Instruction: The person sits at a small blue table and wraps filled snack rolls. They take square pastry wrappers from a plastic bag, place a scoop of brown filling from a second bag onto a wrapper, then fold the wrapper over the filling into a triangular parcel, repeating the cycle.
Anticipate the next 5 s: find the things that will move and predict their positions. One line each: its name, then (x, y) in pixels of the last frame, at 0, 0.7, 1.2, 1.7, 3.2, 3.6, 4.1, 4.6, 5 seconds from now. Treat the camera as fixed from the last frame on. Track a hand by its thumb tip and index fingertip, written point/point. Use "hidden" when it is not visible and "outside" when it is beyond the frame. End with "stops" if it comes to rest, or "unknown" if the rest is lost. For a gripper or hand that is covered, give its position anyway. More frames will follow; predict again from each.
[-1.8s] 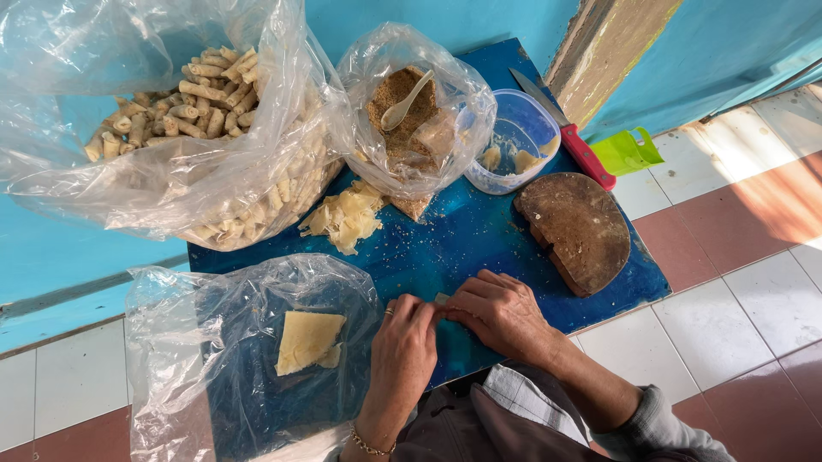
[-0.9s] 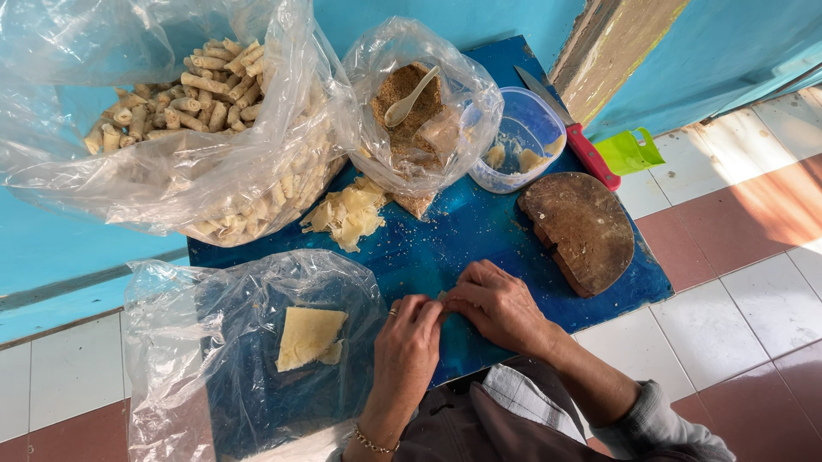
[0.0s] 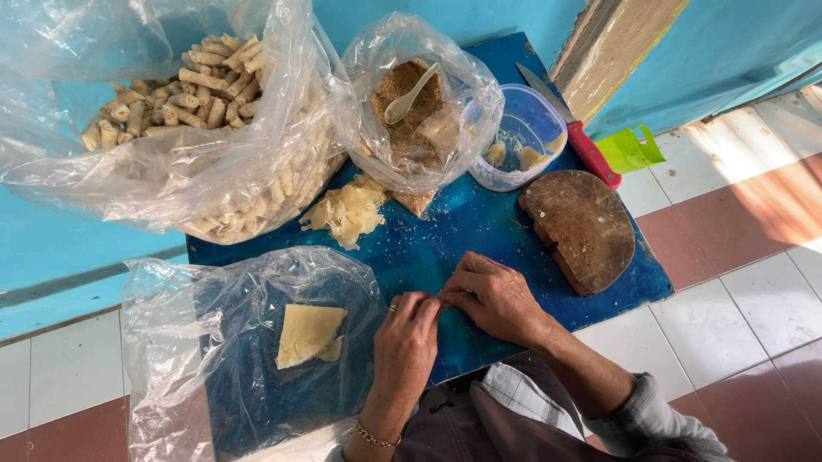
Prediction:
small rolled pastry snack: (441, 300) (440, 300) (440, 296) (438, 294) (387, 343) (365, 350) (391, 348) (414, 350) (421, 355)
left hand: (441, 311)/(440, 298) (439, 310)/(436, 296) (436, 302)/(435, 293) (433, 304)/(435, 294) (387, 351)/(386, 335) (369, 360)/(364, 341) (395, 357)/(392, 339) (418, 356)/(417, 344) (421, 362)/(421, 346)
right hand: (446, 298)/(447, 293) (446, 304)/(446, 295) (449, 300)/(448, 291) (450, 301)/(449, 291) (497, 149)/(490, 125) (506, 194)/(504, 169) (531, 183)/(526, 176) (518, 188)/(517, 169) (513, 188)/(514, 163)

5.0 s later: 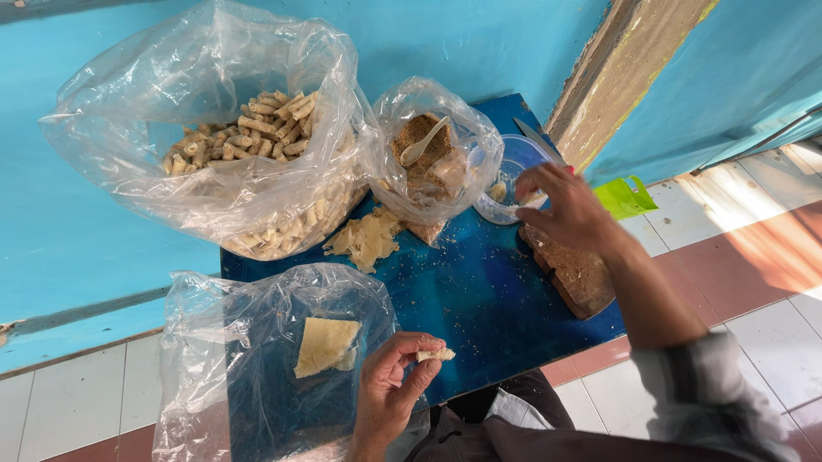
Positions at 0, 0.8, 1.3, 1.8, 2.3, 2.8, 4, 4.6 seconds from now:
right hand: (514, 214)/(514, 193) (474, 354)/(445, 346) (490, 340)/(465, 347) (463, 370)/(458, 345) (452, 370)/(453, 357) (453, 375)/(451, 356) (451, 373)/(443, 356) (458, 380)/(442, 373)

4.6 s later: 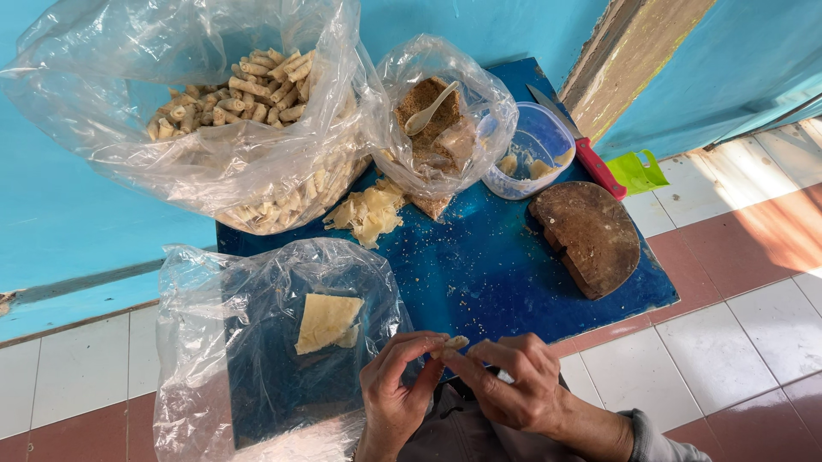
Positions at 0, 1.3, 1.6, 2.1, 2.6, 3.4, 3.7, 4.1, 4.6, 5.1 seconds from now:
thin pastry wrapper: hidden hidden (309, 332) (328, 317) (453, 260) (462, 310) stops
left hand: (444, 355)/(438, 340) (220, 288)/(217, 269) (276, 365)/(277, 354) (324, 357)/(316, 338) (345, 346)/(345, 329) (440, 342)/(445, 321) stops
right hand: (465, 363)/(449, 357) (375, 348)/(357, 332) (320, 340)/(319, 332) (320, 302)/(314, 296) (463, 279)/(460, 263) (542, 200)/(530, 177) (541, 196)/(529, 186) (534, 199)/(529, 184) (540, 190)/(537, 174) (498, 295)/(468, 273)

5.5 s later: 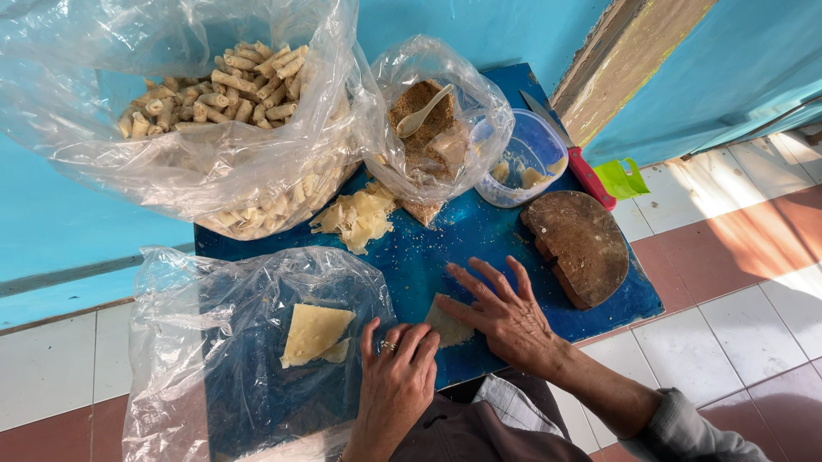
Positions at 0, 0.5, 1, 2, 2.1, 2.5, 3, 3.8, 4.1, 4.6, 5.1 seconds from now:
small white plastic spoon: (421, 113) (421, 113) (421, 113) (408, 140) (408, 141) (410, 141) (423, 149) (453, 164) (476, 292) (464, 325) (469, 317)
left hand: (428, 355)/(433, 338) (429, 356)/(433, 338) (428, 357)/(431, 338) (426, 357)/(430, 338) (427, 357)/(430, 337) (428, 357)/(430, 338) (429, 356)/(432, 337) (426, 357)/(432, 337) (425, 351)/(425, 331) (439, 338)/(432, 319) (453, 343)/(440, 327)
right hand: (480, 318)/(439, 302) (477, 318)/(441, 311) (485, 304)/(454, 294) (420, 117)/(415, 107) (426, 127)/(415, 111) (427, 132)/(427, 128) (418, 119)/(424, 104) (471, 166)/(471, 161) (490, 287)/(490, 278) (496, 331)/(477, 310) (495, 313)/(488, 299)

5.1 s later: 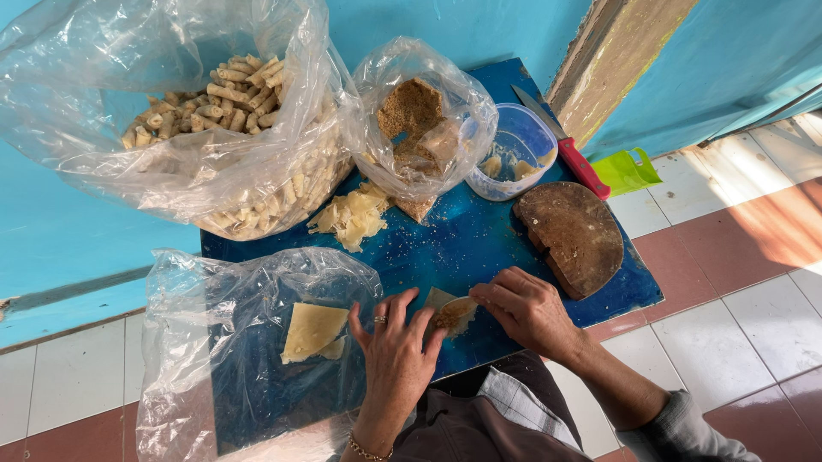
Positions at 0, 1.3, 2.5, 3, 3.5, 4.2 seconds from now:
thin pastry wrapper: (448, 313) (448, 313) (439, 315) (433, 307) stops
small white plastic spoon: (459, 308) (406, 137) stops
left hand: (443, 334)/(430, 319) (415, 339)/(401, 332) (434, 340)/(435, 320) (428, 318)/(427, 315) (423, 314)/(423, 306) (423, 312)/(424, 306)
right hand: (482, 303)/(475, 289) (460, 289)/(466, 278) (453, 346)/(445, 317) (438, 316)/(443, 310) (443, 322)/(434, 315) (439, 319)/(438, 306)

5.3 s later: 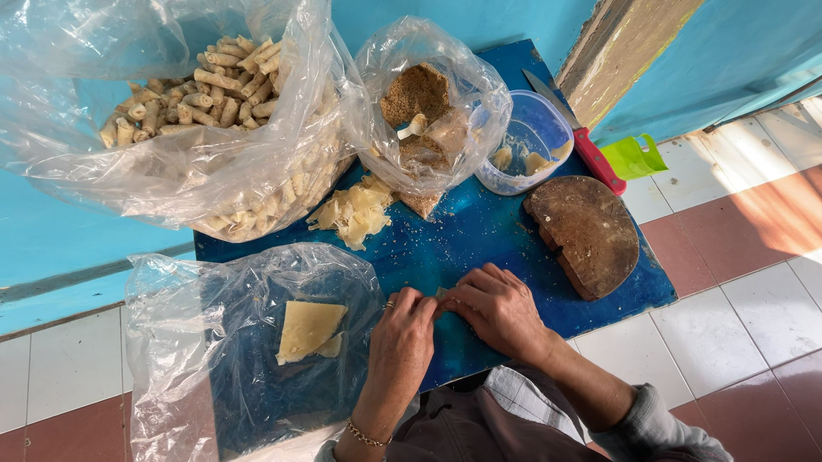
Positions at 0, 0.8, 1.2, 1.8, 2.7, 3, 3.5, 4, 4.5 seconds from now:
thin pastry wrapper: (439, 304) (438, 300) (437, 290) (414, 344) hidden hidden hidden hidden hidden
thin pastry wrapper: hidden hidden hidden hidden (276, 348) (280, 347) (285, 328) (424, 294) (448, 319)
left hand: (433, 317)/(434, 305) (435, 309)/(433, 288) (432, 304)/(430, 282) (403, 342)/(405, 336) (263, 397)/(258, 388) (259, 399)/(257, 390) (317, 376)/(295, 352) (345, 369)/(339, 348) (432, 344)/(431, 331)
right hand: (447, 309)/(446, 301) (455, 308)/(449, 292) (453, 302)/(442, 284) (427, 350)/(416, 334) (301, 365)/(289, 351) (305, 357)/(297, 347) (287, 317)/(288, 308) (454, 308)/(436, 298) (472, 337)/(458, 319)

